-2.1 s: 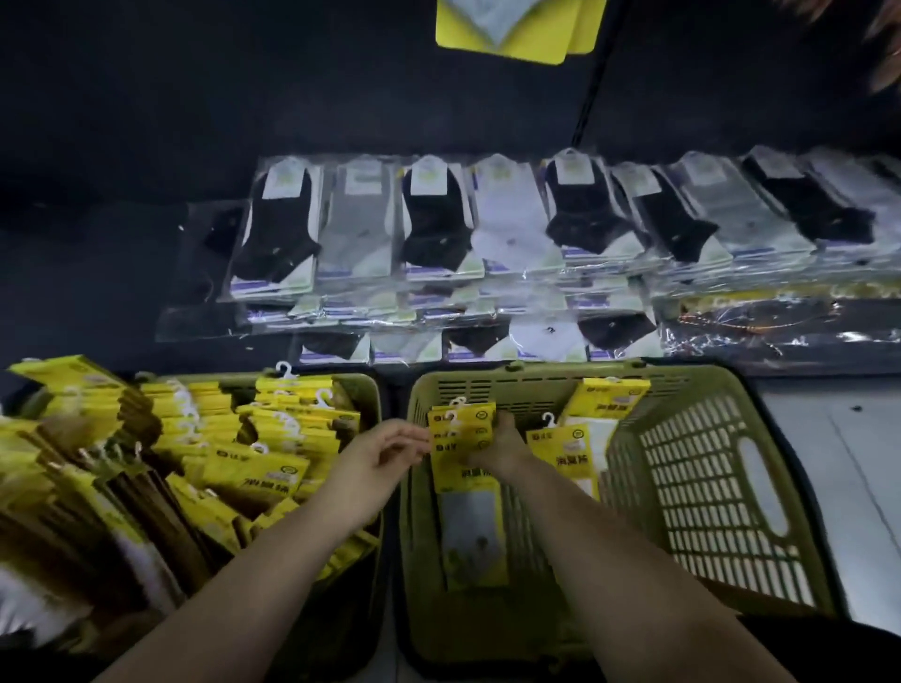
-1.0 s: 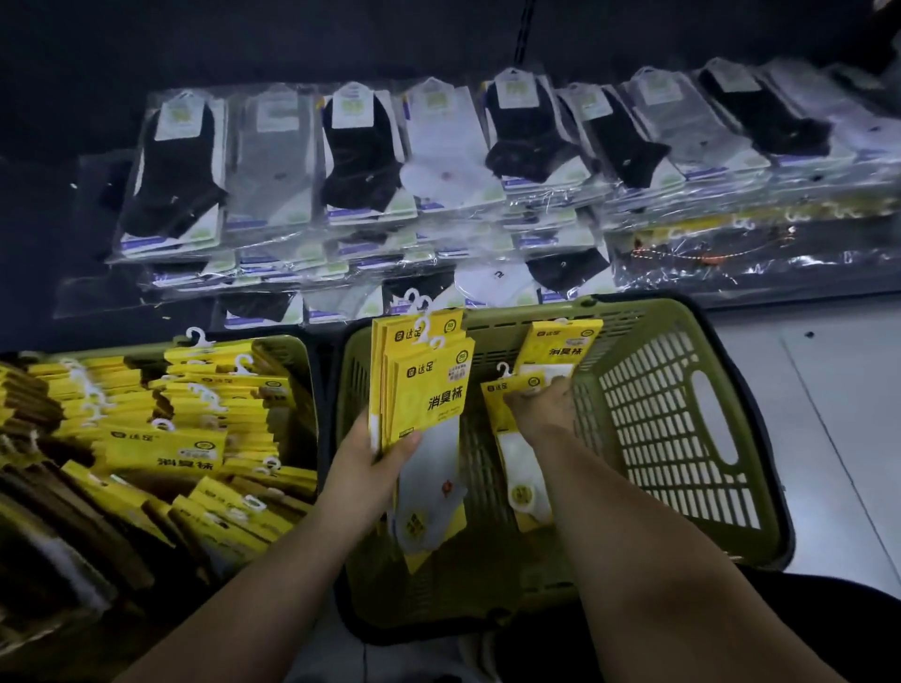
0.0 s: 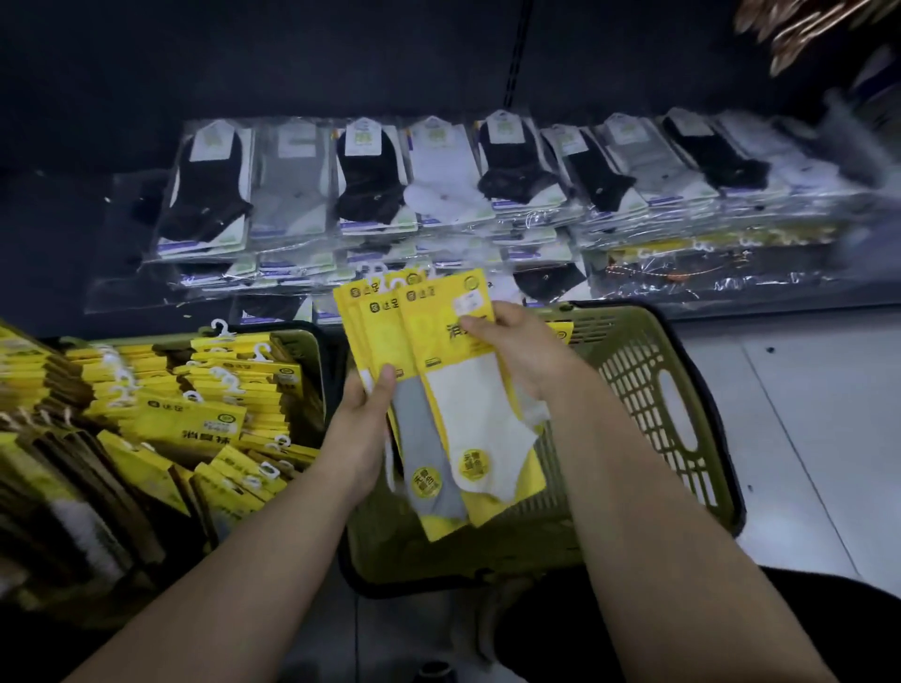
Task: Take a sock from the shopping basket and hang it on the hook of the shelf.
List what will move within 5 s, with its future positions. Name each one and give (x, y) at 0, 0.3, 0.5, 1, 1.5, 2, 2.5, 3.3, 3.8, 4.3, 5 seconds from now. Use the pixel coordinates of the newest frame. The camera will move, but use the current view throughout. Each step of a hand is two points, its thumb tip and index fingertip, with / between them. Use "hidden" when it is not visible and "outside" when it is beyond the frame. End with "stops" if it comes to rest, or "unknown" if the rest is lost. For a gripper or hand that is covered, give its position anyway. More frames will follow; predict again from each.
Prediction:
plain white socks on yellow card: (559, 338) (559, 338) (530, 370) (524, 377) (413, 421) outside outside outside outside hidden hidden
white socks with round sticker on yellow card: (472, 394) (454, 417) (448, 419) (408, 386) (329, 351) outside outside outside outside outside outside
gray socks on yellow card: (415, 418) (411, 440) (404, 442) (364, 408) (292, 360) (159, 76) outside outside outside outside outside
white butterfly socks on yellow card: hidden hidden hidden hidden (218, 308) outside outside outside outside outside outside
left hand: (390, 362)/(387, 351) (427, 398)/(417, 370) (419, 405)/(412, 378) (384, 378)/(380, 362) (320, 292)/(330, 251) outside outside outside outside outside outside
right hand: (458, 321)/(454, 317) (484, 331)/(499, 337) (524, 352)/(574, 354) (520, 320)/(532, 311) (422, 45)/(438, 49) outside unknown

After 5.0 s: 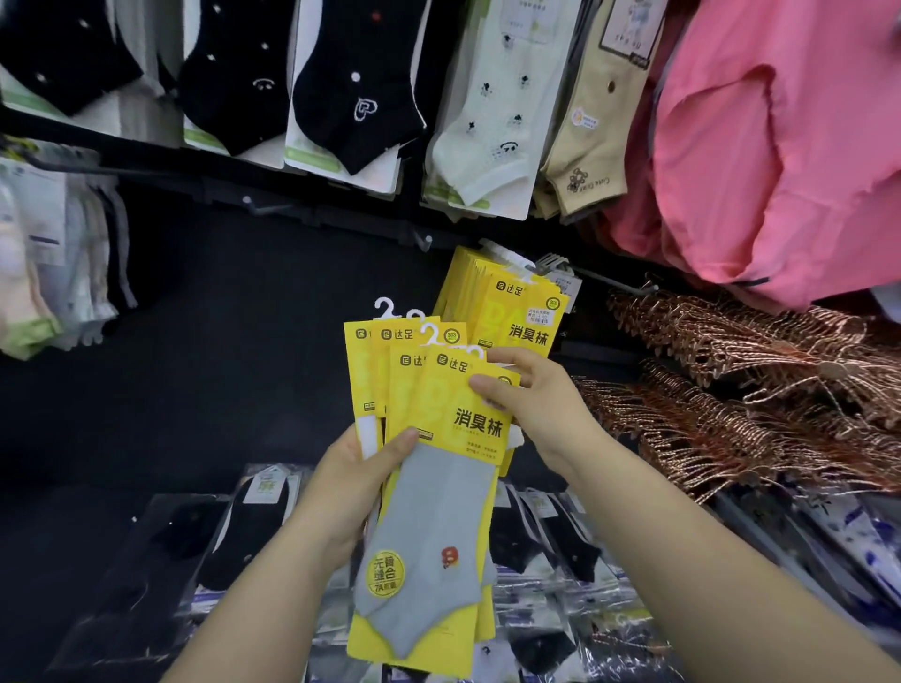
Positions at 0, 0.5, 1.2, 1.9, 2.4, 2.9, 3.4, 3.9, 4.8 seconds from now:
gray socks on yellow card: (434, 507) (512, 389) (498, 382) hidden hidden hidden hidden hidden hidden
gray socks on yellow card: (398, 458) (392, 482) (416, 486) (510, 395) (499, 383) (525, 358) hidden hidden hidden
plain black socks on yellow card: hidden (356, 424) (373, 435) (385, 455) (370, 446) (442, 472) (510, 384) (510, 389) hidden
white butterfly socks on yellow card: (367, 437) (336, 428) (350, 432) (335, 427) (321, 422) (392, 435) (352, 444) (414, 458) (507, 383)
left hand: (416, 434)/(419, 417) (372, 422)/(376, 413) (396, 426)/(400, 415) (364, 410)/(377, 406) (352, 406)/(365, 407) (415, 421)/(422, 418) (345, 416)/(356, 406) (402, 422)/(415, 427) (433, 458)/(446, 430)
right hand: (469, 377)/(476, 354) (554, 287)/(545, 289) (455, 347)/(480, 336) (558, 296)/(553, 285) (545, 321)/(581, 309) (474, 342)/(476, 338) (545, 273)/(542, 275) (526, 305)/(544, 300) (561, 267)/(551, 262)

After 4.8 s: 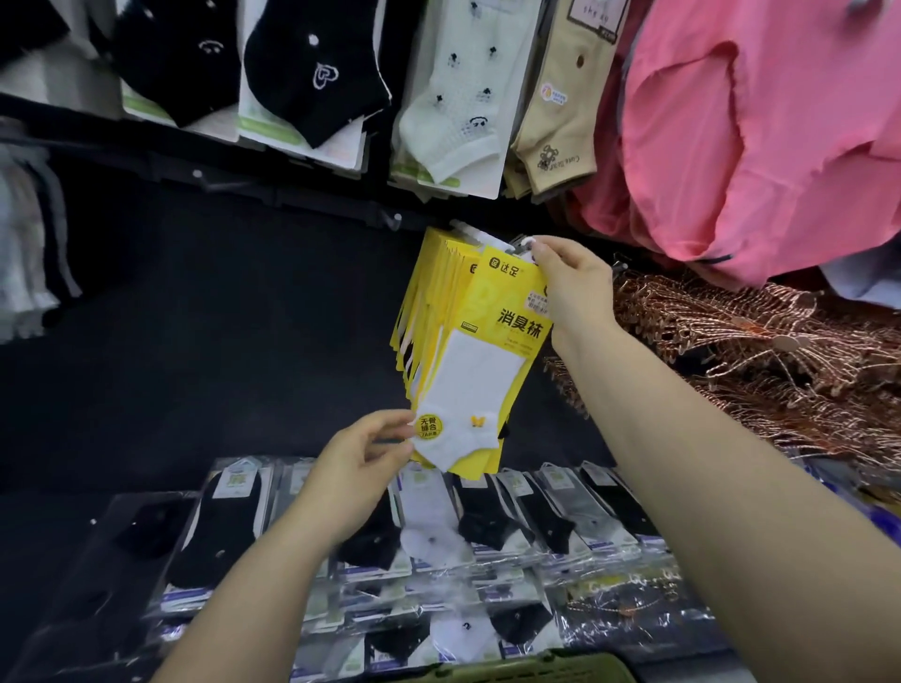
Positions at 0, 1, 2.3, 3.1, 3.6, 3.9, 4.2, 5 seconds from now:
white butterfly socks on yellow card: (481, 363) (456, 371) (225, 658) stops
left hand: (409, 442)/(421, 413) (407, 458)/(418, 445) outside outside outside outside outside outside
right hand: (533, 245)/(523, 241) (488, 303)/(499, 289) outside outside outside outside outside outside

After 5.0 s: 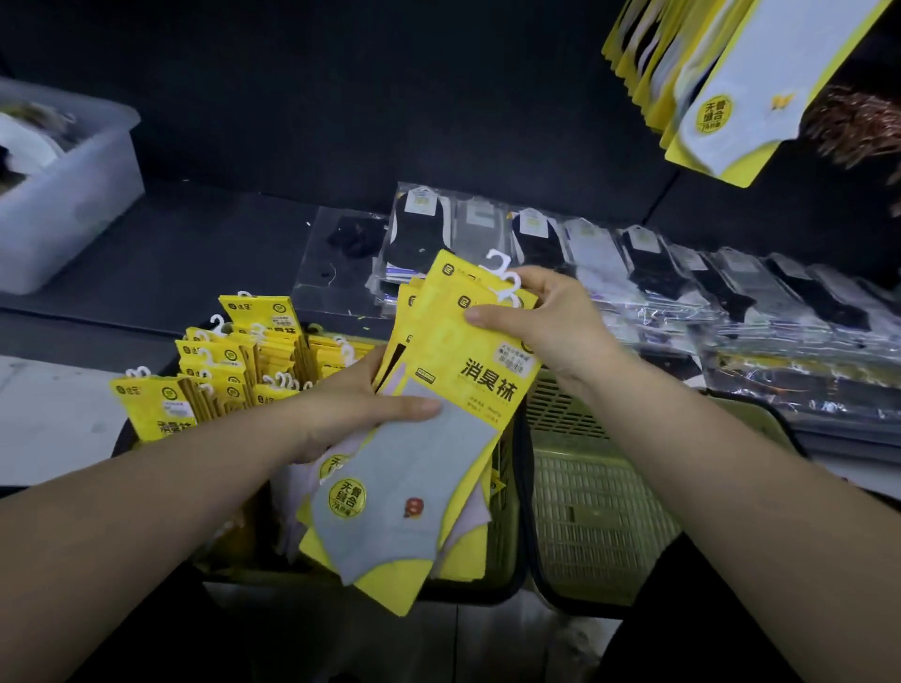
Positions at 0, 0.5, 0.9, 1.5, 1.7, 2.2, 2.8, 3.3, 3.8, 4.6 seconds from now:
bunch of yellow sock packs with black pair in front: (387, 380) (278, 320) (284, 322) (345, 346) (338, 343) (286, 330) (300, 322) (307, 324) (321, 340) (372, 225)
gray socks with red emblem on yellow card: (422, 444) (314, 367) (317, 381) (376, 389) (365, 382) (300, 361) (312, 360) (316, 358) hidden hidden
cream socks on yellow card: hidden (387, 503) (389, 513) (443, 416) (420, 408) (345, 401) (343, 406) (350, 403) (369, 363) (412, 255)
black socks with yellow emblem on yellow card: hidden hidden hidden hidden hidden hidden hidden hidden (402, 391) (424, 303)
white butterfly socks on yellow card: hidden hidden hidden hidden hidden (433, 498) (422, 501) (420, 504) (460, 391) (474, 314)
left hand: (439, 403)/(429, 354) (329, 327)/(293, 287) (331, 340)/(303, 294) (396, 346)/(389, 324) (384, 331)/(381, 323) (354, 350)/(312, 314) (357, 361)/(326, 310) (363, 360)/(334, 311) (385, 319)/(364, 291) (456, 225)/(408, 185)
right hand: (461, 319)/(477, 288) (426, 449)/(427, 397) (400, 475)/(409, 455) (481, 294)/(465, 291) (470, 283)/(470, 290) (458, 459)/(479, 452) (475, 458)/(473, 445) (444, 483)/(460, 471) (502, 281)/(489, 273) (514, 158)/(522, 150)

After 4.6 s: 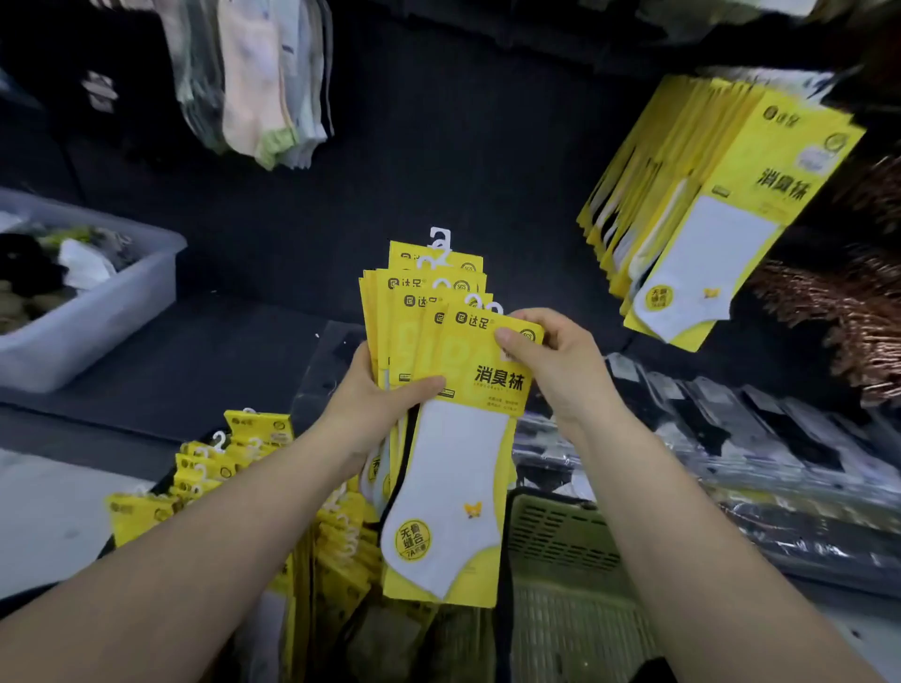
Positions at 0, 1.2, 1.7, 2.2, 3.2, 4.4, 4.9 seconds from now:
bunch of yellow sock packs with black pair in front: (373, 373) (412, 200) (413, 199) (420, 203) (416, 201) (424, 203) (410, 206)
gray socks with red emblem on yellow card: hidden hidden hidden hidden hidden (469, 178) (488, 220)
cream socks on yellow card: (404, 408) hidden hidden hidden (485, 249) (513, 266) (621, 208)
black socks with yellow emblem on yellow card: (412, 444) (482, 273) (488, 275) (496, 275) (603, 213) (626, 128) (626, 128)
white butterfly socks on yellow card: (458, 453) (624, 170) (629, 162) (610, 178) (579, 152) hidden hidden
left hand: (444, 379)/(406, 339) (477, 213)/(438, 184) (483, 214)/(446, 183) (491, 212)/(453, 181) (483, 206)/(445, 178) (493, 211)/(460, 193) (475, 222)/(445, 202)
right hand: (494, 329)/(501, 324) (687, 24)/(686, 24) (692, 25)/(674, 25) (672, 39)/(665, 36) (698, 74)/(694, 69) (528, 165)/(546, 162) (676, 80)/(685, 75)

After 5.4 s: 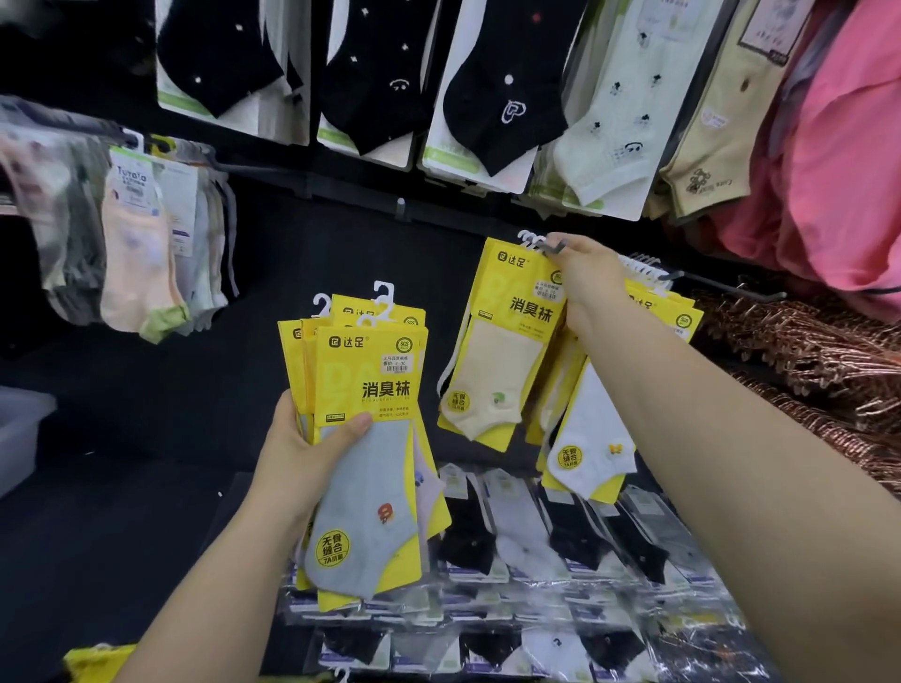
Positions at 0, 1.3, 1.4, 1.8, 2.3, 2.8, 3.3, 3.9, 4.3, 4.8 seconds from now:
bunch of yellow sock packs with black pair in front: (297, 401) (327, 411) (314, 403) (320, 401) (336, 409) (350, 415) (380, 460) (372, 456) (383, 454) (427, 461)
gray socks with red emblem on yellow card: (365, 465) (489, 435) (529, 414) (503, 349) (494, 330) (494, 330) (494, 330) hidden hidden hidden
cream socks on yellow card: (503, 345) (487, 327) (487, 327) hidden hidden hidden hidden hidden hidden hidden
lilac socks on yellow card: hidden (386, 476) (371, 475) (373, 472) (390, 465) (413, 483) (491, 418) (508, 347) (487, 320) (510, 308)
left hand: (371, 412)/(337, 389) (387, 414)/(369, 398) (371, 411)/(350, 397) (374, 410)/(356, 396) (392, 407)/(375, 388) (392, 403)/(386, 383) (368, 403)/(367, 390) (356, 397)/(354, 389) (366, 396)/(365, 384) (413, 405)/(399, 376)
right hand: (544, 239)/(538, 233) (532, 312)/(530, 296) (551, 280)/(553, 282) (547, 237)/(541, 237) (493, 310)/(515, 293) (458, 362)/(469, 348) (554, 298)/(553, 294) (537, 250)/(530, 253) (527, 278)/(551, 257) (460, 351)/(467, 328)

